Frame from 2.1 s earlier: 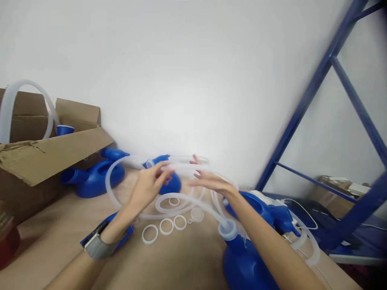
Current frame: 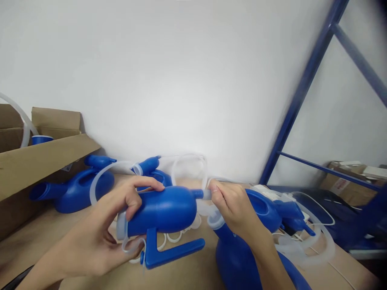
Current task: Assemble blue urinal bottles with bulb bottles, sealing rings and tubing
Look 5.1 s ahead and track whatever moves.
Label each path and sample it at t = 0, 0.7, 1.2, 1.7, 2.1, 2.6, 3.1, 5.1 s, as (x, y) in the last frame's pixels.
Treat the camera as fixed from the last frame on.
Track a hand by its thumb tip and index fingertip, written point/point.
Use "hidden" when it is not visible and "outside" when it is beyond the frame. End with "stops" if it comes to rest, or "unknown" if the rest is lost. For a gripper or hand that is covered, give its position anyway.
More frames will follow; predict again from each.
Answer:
translucent corrugated tube: (203, 208) (188, 195) (191, 197) (180, 193) (227, 194) (227, 187) (236, 193) (254, 239)
blue bulb bottle with hook handle: (162, 211) hidden hidden (195, 225) (178, 206) (170, 201) (179, 209) hidden
right hand: (213, 185)/(220, 203) (224, 194)/(245, 213) (227, 201)/(242, 227) (223, 201)/(233, 227) (226, 198)/(215, 189) (220, 183)/(208, 207) (217, 193)/(218, 223) (278, 186)/(248, 166)

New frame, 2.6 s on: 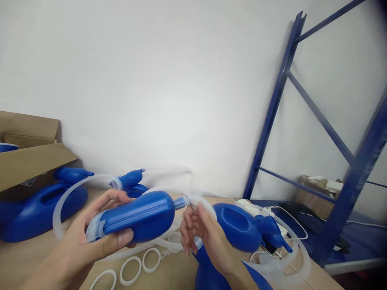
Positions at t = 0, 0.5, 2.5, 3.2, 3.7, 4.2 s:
translucent corrugated tube: (204, 203) (213, 209) (229, 259) (257, 249) outside hidden
blue urinal bottle with tube cap: (215, 275) (215, 275) (215, 275) (215, 275) outside hidden
blue bulb bottle with hook handle: (138, 220) (146, 227) hidden hidden (233, 281) (235, 258)
left hand: (140, 224)/(125, 202) (145, 237)/(129, 208) unknown
right hand: (197, 199)/(186, 225) (194, 209)/(195, 243) (248, 201)/(225, 181) (290, 226)/(260, 230) (308, 278)/(262, 268) unknown

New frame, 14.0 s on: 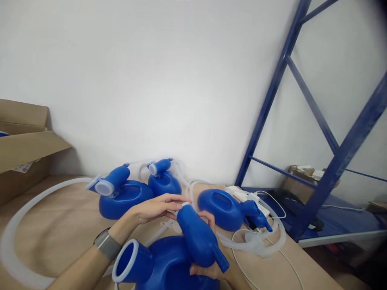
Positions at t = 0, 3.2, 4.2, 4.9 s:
blue bulb bottle with spout: (200, 236) hidden (206, 228) (209, 231)
translucent round lid with tether: (183, 206) (187, 207) (183, 209) (185, 215)
left hand: (186, 205)/(192, 201) (189, 204)/(195, 208) (183, 223)/(189, 205) (186, 229)/(195, 203)

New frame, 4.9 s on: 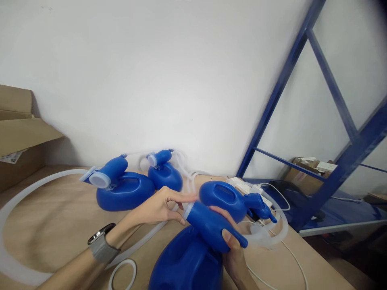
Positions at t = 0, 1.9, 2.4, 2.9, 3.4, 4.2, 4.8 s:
blue urinal bottle with open neck: (186, 263) (176, 274) (178, 273) (178, 275) (183, 263) (184, 258) (185, 258)
blue bulb bottle with spout: (213, 226) (207, 238) (210, 240) (207, 234) (214, 221) (215, 219) (214, 218)
translucent round lid with tether: (187, 209) (181, 216) (188, 208) (183, 214) (192, 203) (195, 200) (195, 199)
left hand: (189, 225)/(198, 197) (195, 188)/(206, 195) (190, 212)/(199, 210) (177, 250)/(178, 230) (185, 222)/(190, 215) (194, 216)/(188, 201) (198, 217)/(188, 205)
right hand: (223, 228)/(212, 209) (214, 242)/(205, 213) (220, 239)/(208, 219) (218, 238)/(210, 215) (220, 225)/(215, 206) (220, 221)/(216, 204) (218, 221)/(216, 204)

